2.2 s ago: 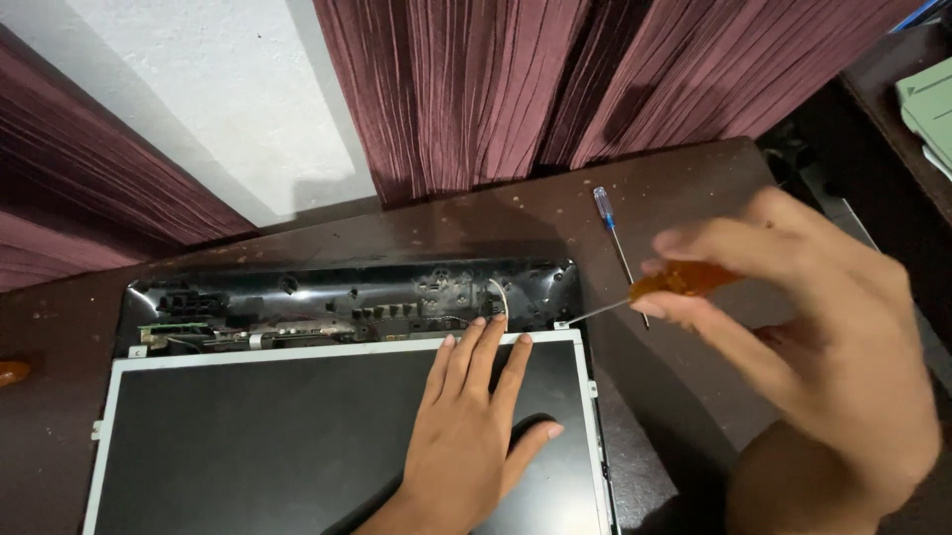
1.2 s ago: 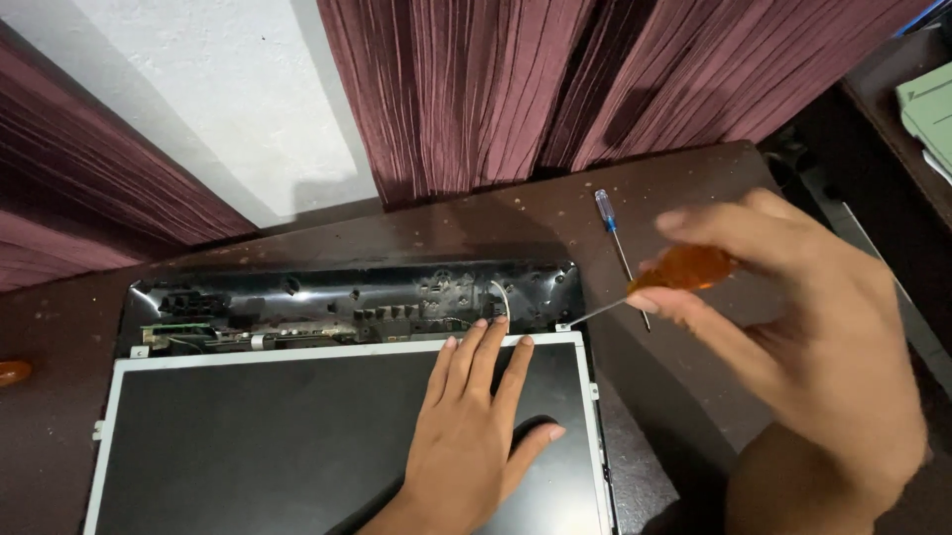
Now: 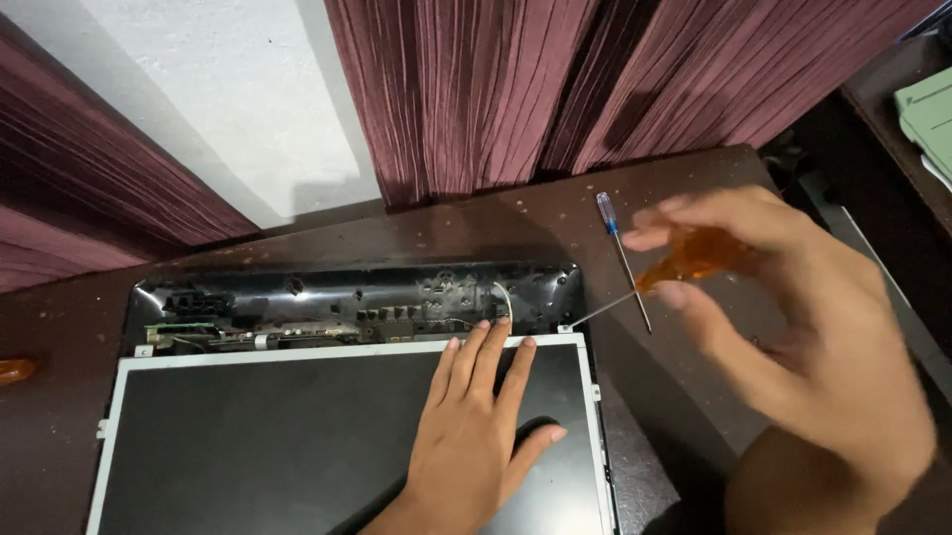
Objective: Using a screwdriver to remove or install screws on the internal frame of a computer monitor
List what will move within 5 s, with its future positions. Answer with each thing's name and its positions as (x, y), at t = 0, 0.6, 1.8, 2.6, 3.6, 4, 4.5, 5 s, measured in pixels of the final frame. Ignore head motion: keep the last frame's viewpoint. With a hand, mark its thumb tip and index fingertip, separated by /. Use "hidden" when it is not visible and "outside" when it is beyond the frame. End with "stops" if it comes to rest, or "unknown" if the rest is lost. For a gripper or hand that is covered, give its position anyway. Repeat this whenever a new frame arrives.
orange-handled screwdriver: (662, 275) (667, 281) (662, 288) (668, 282) (655, 280) (660, 282) (677, 256) (660, 278)
right hand: (666, 291)/(669, 218) (685, 300)/(673, 220) (672, 315)/(686, 233) (640, 309)/(672, 250) (624, 309)/(651, 226) (677, 301)/(663, 219) (642, 289)/(699, 221) (664, 301)/(691, 243)

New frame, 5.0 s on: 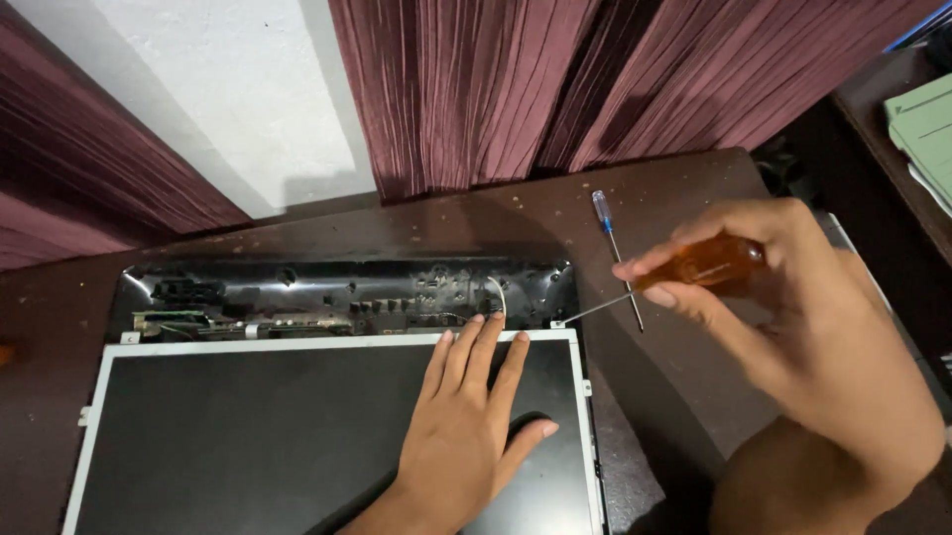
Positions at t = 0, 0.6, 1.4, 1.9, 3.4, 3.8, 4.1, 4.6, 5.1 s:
orange-handled screwdriver: (659, 278) (664, 278) (665, 275) (674, 270) hidden hidden (796, 296) (769, 330) (614, 373)
opened computer monitor: (341, 435) (341, 435) (341, 435) (341, 435) (341, 435) (341, 435) (341, 435) (362, 431) (347, 450)
left hand: (555, 419)/(525, 336) (557, 423)/(525, 339) (555, 421)/(525, 337) (554, 422)/(526, 337) (552, 415)/(524, 333) (555, 411)/(533, 339) outside/(529, 454) outside outside
right hand: (662, 301)/(691, 243) (680, 297)/(686, 229) (616, 304)/(670, 256) (643, 295)/(685, 221) unknown

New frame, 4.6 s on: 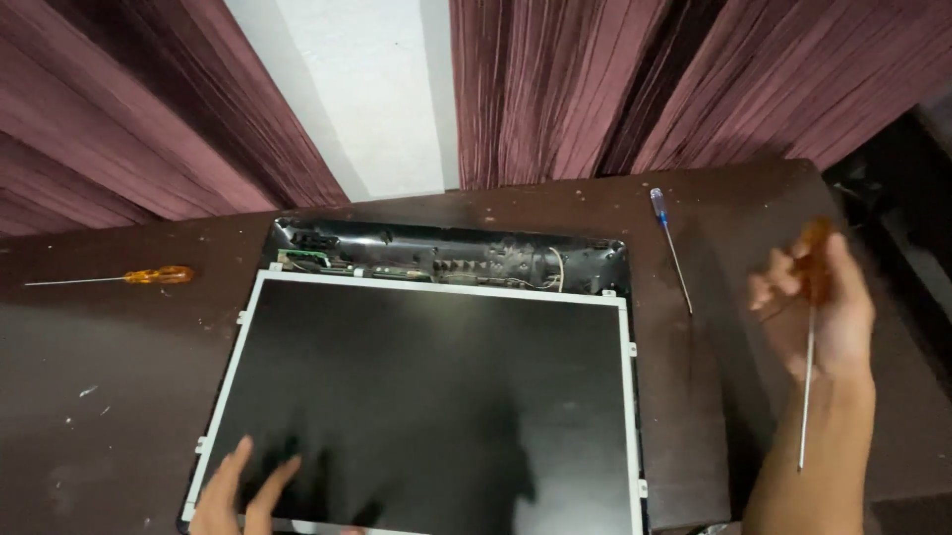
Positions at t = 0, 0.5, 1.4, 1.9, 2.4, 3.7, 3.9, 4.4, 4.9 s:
orange-handled screwdriver: (814, 302) (661, 332) (651, 328) (646, 325) (606, 256) (948, 521) (866, 471) (860, 456) (855, 454)
opened computer monitor: (431, 374) (426, 375) (442, 380) (426, 371) (403, 364) (395, 334) (330, 339) stops
left hand: (350, 509)/(292, 458) (380, 515)/(321, 452) (386, 503)/(340, 427) (519, 532)/(512, 508) outside/(420, 529) outside/(679, 514) (796, 387)/(805, 398) (804, 333)/(808, 332) (813, 335)/(817, 322)
right hand: (831, 234)/(802, 258) (617, 262)/(623, 271) unknown

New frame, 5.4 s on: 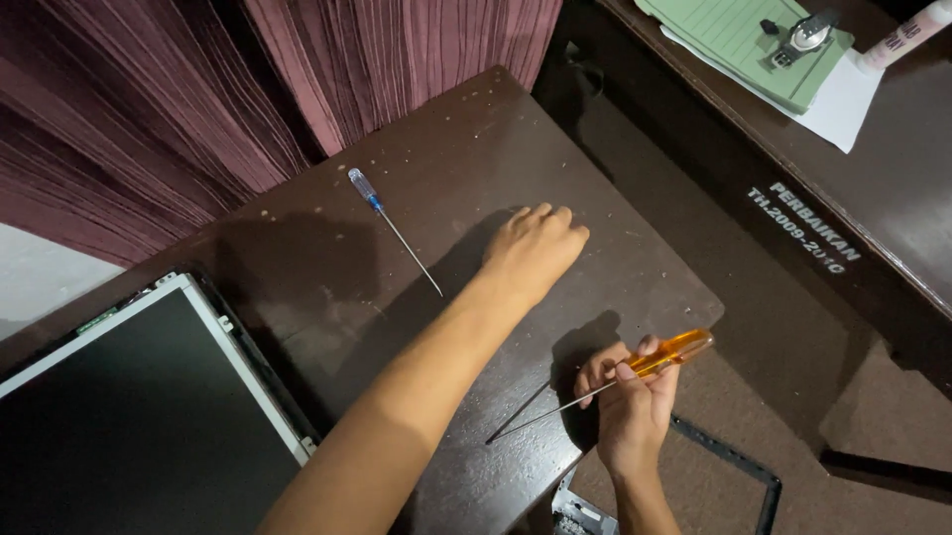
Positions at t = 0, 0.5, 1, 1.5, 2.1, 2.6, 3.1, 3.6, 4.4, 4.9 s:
orange-handled screwdriver: (622, 376) (623, 379) (596, 401) outside outside (568, 396) (551, 435) (518, 510) outside (481, 497)
left hand: (550, 246)/(565, 245) (545, 241)/(530, 254) outside outside outside outside outside outside outside outside
right hand: (618, 365)/(636, 356) (621, 366)/(641, 361) (600, 405)/(621, 363) outside outside (594, 350)/(569, 363) unknown

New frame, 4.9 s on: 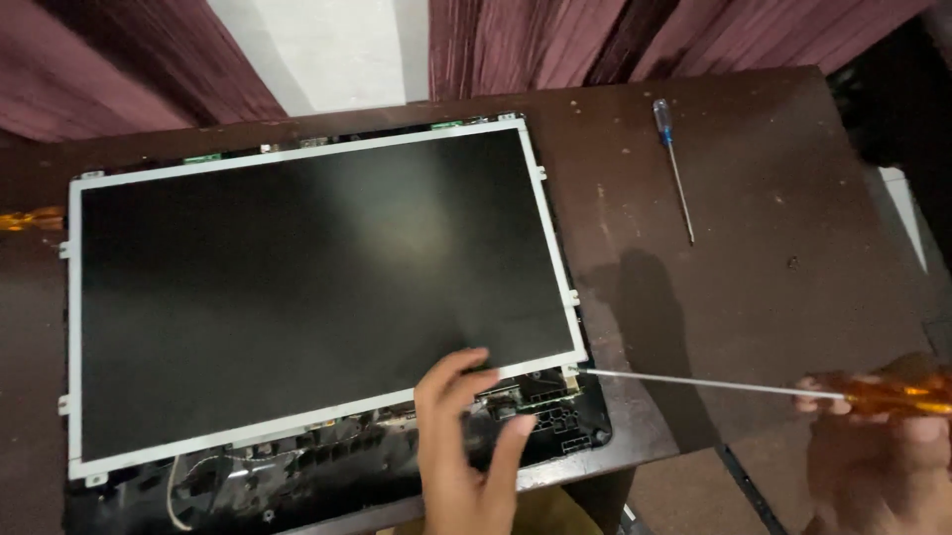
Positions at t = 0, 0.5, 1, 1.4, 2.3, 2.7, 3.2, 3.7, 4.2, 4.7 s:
orange-handled screwdriver: (842, 397) (830, 372) (782, 356) (762, 349) (725, 403) (692, 400) (679, 367) (680, 373) (685, 358) (674, 349)
left hand: (520, 412)/(497, 377) (558, 419)/(532, 363) (562, 423)/(530, 361) (563, 422)/(530, 363) (564, 424)/(531, 360) (552, 412)/(534, 367) (560, 412)/(534, 354) (575, 418)/(535, 353) (578, 427)/(533, 354) (579, 430)/(541, 353)
right hand: (917, 413)/(886, 393) (889, 374)/(922, 319) (830, 355)/(884, 312) (802, 348)/(863, 302) (735, 428)/(768, 378) (686, 422)/(705, 377) (726, 410)/(784, 334) (717, 399)/(755, 349) (735, 381)/(816, 281) (713, 381)/(802, 306)

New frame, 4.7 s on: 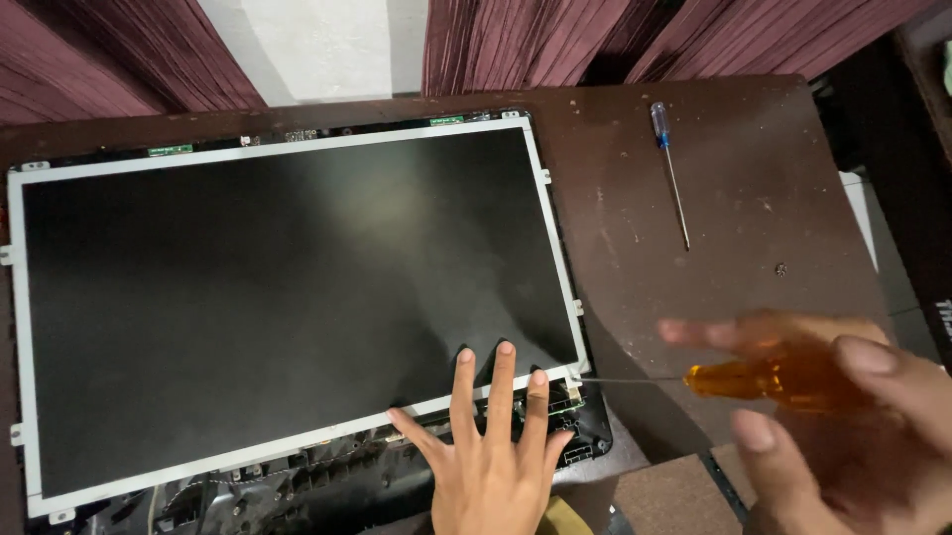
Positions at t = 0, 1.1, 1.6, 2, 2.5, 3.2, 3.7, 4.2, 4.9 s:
orange-handled screwdriver: (704, 380) (692, 389) (702, 413) (691, 397) (699, 399) (692, 399) (696, 399) (704, 403) (704, 409)
opened computer monitor: (300, 336) (323, 366) (322, 355) stops
left hand: (575, 438)/(544, 367) (556, 444)/(540, 397) (564, 459)/(538, 409) (562, 450)/(537, 397) (565, 442)/(538, 388) (569, 444)/(544, 384) (567, 443)/(543, 385) stops
right hand: (740, 412)/(850, 349) (729, 399)/(707, 373) (783, 399)/(754, 385) (804, 394)/(728, 386) (796, 415)/(759, 365) (723, 444)/(707, 386) (759, 406)/(700, 385) (715, 435)/(690, 380) (765, 402)/(719, 364)

